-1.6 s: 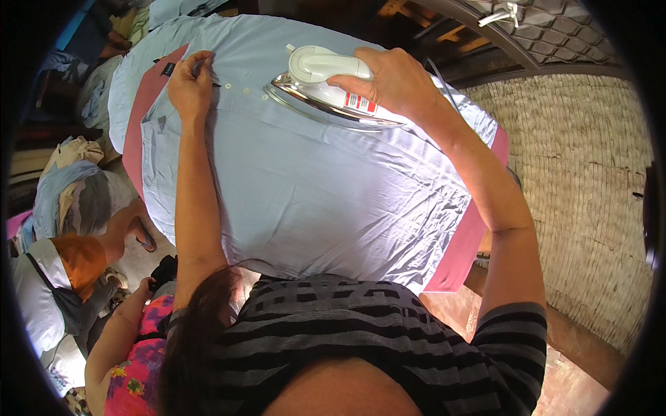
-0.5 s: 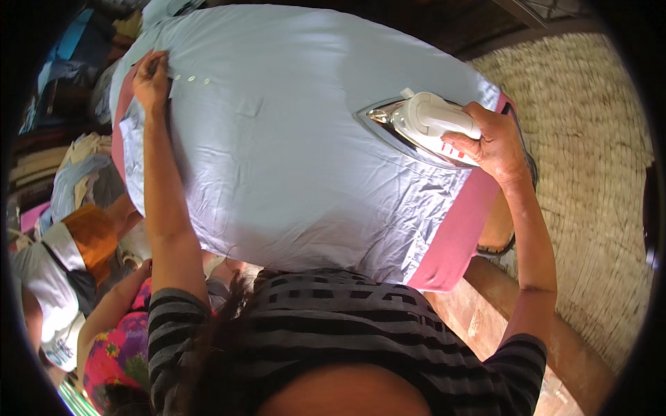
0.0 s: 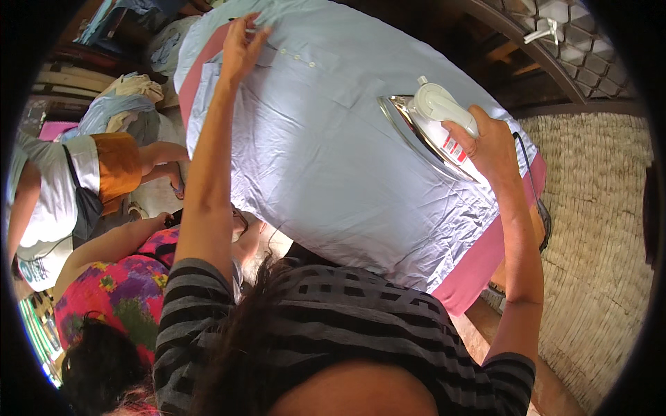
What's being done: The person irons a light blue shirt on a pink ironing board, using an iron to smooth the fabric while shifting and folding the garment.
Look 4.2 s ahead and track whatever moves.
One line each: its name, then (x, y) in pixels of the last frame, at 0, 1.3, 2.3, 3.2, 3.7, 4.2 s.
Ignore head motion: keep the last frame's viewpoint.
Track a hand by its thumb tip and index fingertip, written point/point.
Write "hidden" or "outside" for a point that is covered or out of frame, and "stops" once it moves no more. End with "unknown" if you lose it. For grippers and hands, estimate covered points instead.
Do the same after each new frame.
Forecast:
white clothes iron: (442, 133) (367, 103) (455, 144) (469, 161) (492, 181) (509, 300)
light blue buttoned shirt: (338, 151) (327, 138) (364, 161) (363, 166) (374, 150) (398, 135)
left hand: (265, 33)/(252, 19) (271, 52)/(264, 57) (319, 82)/(308, 74) (429, 284)/(438, 281) (386, 215)/(398, 190) (470, 204)/(486, 211)
right hand: (442, 120)/(465, 124) (364, 99)/(395, 96) (455, 131)/(472, 132) (463, 147)/(476, 144) (497, 165)/(500, 157) (528, 303)/(517, 309)

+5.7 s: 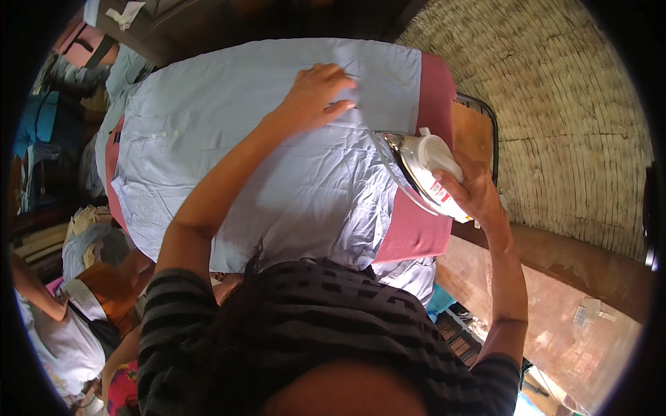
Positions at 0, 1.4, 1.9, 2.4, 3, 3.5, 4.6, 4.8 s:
white clothes iron: (429, 174) (406, 162) (408, 158) (408, 154) (377, 146) (300, 135) (328, 124) (380, 128)
light blue buttoned shirt: (273, 161) (257, 165) (252, 162) (255, 162) (258, 162) (248, 169) (253, 161) (258, 161)
left hand: (351, 104)/(351, 90) (299, 143)/(302, 139) (286, 149)/(281, 147) (184, 137)/(179, 151) (169, 133)/(169, 134) (174, 132)/(172, 125) (178, 132)/(175, 125) (179, 132)/(176, 125)
right hand: (433, 174)/(441, 164) (411, 167)/(411, 149) (412, 160)/(410, 142) (413, 156)/(415, 141) (380, 152)/(390, 137) (293, 133)/(316, 122) (322, 122)/(329, 108) (380, 129)/(382, 115)

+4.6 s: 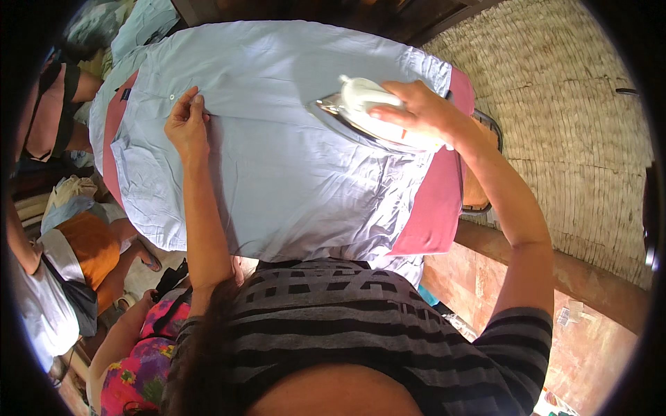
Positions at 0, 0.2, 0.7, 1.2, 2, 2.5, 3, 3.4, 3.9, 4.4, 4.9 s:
white clothes iron: (375, 116) (418, 130) (359, 116) (364, 108) (435, 141) (441, 139) (438, 176) (463, 207) (488, 178) (495, 181) (495, 181)
light blue buttoned shirt: (276, 140) (282, 142) (273, 151) (286, 146) (282, 138) (280, 134) (292, 133) (300, 128) (309, 125) (318, 133) (275, 126)
left hand: (201, 96)/(197, 88) (201, 96)/(198, 88) (198, 98)/(195, 89) (286, 89)/(283, 68) unknown
right hand: (372, 113)/(375, 102) (419, 130)/(420, 118) (353, 110)/(365, 102) (352, 104)/(361, 94) (445, 118)/(451, 124) (452, 109)/(458, 115) (443, 163)/(450, 161) (479, 190)/(480, 189) (505, 156)/(499, 168) (438, 176)/(452, 167) (413, 184)/(419, 185)

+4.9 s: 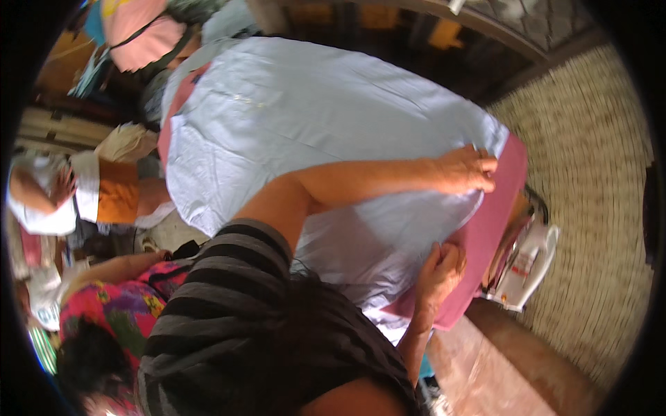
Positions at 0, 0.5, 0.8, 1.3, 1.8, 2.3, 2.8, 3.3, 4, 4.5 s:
light blue buttoned shirt: (317, 151) (322, 155) (340, 155) (362, 165) (341, 189) (340, 188) (299, 166) (274, 149) (314, 158) (327, 164)
left hand: (477, 189)/(484, 191) (481, 190)/(486, 191) (481, 187)/(488, 190) (473, 171)/(484, 177) (485, 236)/(491, 238) (471, 243)/(484, 232) (213, 153)/(201, 146) (195, 127)/(190, 126) (268, 45)/(267, 42) (266, 40)/(265, 39)
right hand: (437, 246)/(443, 249) (442, 240)/(451, 242) (437, 243)/(446, 246) (436, 246)/(443, 250) (444, 299)/(472, 282) (463, 298)/(478, 281) (273, 72)/(274, 64) (259, 52)/(258, 45) (390, 65)/(395, 66) (455, 80)/(464, 78)

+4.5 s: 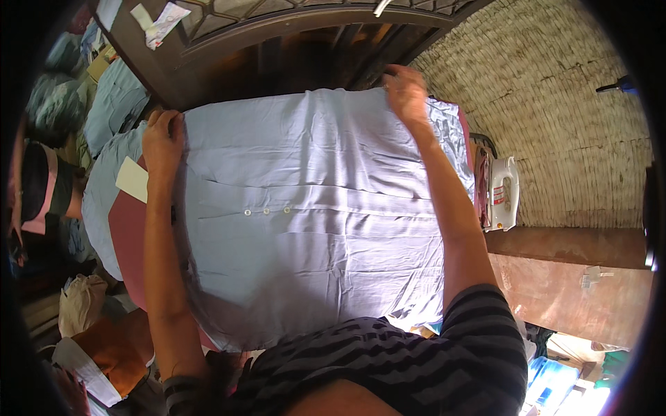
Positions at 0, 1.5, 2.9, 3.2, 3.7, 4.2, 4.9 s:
light blue buttoned shirt: (317, 213) (341, 234) (308, 210) (314, 203) (325, 213) (341, 212) (371, 215)
left hand: (180, 114)/(177, 113) (333, 275)/(326, 259) (185, 116)/(176, 120) (194, 105)/(186, 109) (167, 114)/(161, 118) (153, 121)/(148, 126) (386, 234)/(386, 202)
right hand: (388, 77)/(393, 72) (453, 215)/(452, 205) (267, 105)/(264, 96) (282, 96)/(286, 93) (408, 91)/(414, 86) (436, 115)/(435, 100) (502, 184)/(508, 173)

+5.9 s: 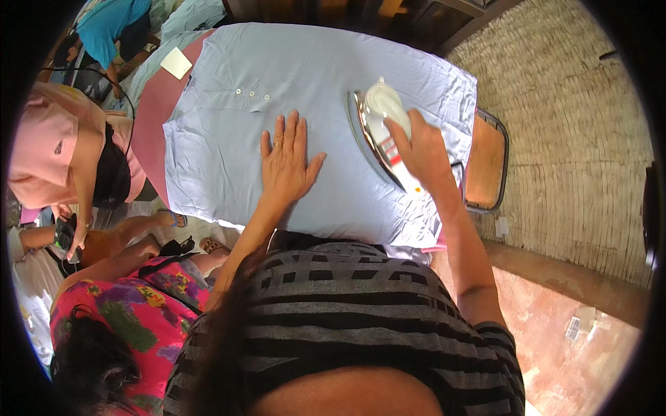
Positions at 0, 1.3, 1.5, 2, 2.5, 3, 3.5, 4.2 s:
white clothes iron: (387, 135) (463, 183) (463, 196) (483, 271) (455, 180) (390, 142) (356, 116) (375, 111)
light blue buttoned shirt: (323, 130) (333, 132) (332, 131) (339, 128) (327, 129) (275, 125) (259, 115) (255, 113)
left hand: (319, 155)/(299, 121) (377, 165)/(378, 127) (375, 163)/(377, 125) (432, 202)/(446, 172) (361, 167)/(357, 131) (296, 156)/(280, 128) (226, 135)/(205, 119) (226, 132)/(204, 117)
right hand: (386, 123)/(405, 128) (477, 170)/(480, 174) (474, 187)/(479, 192) (501, 259)/(496, 263) (462, 167)/(472, 164) (392, 130)/(402, 120) (399, 129)/(403, 113) (410, 132)/(412, 117)

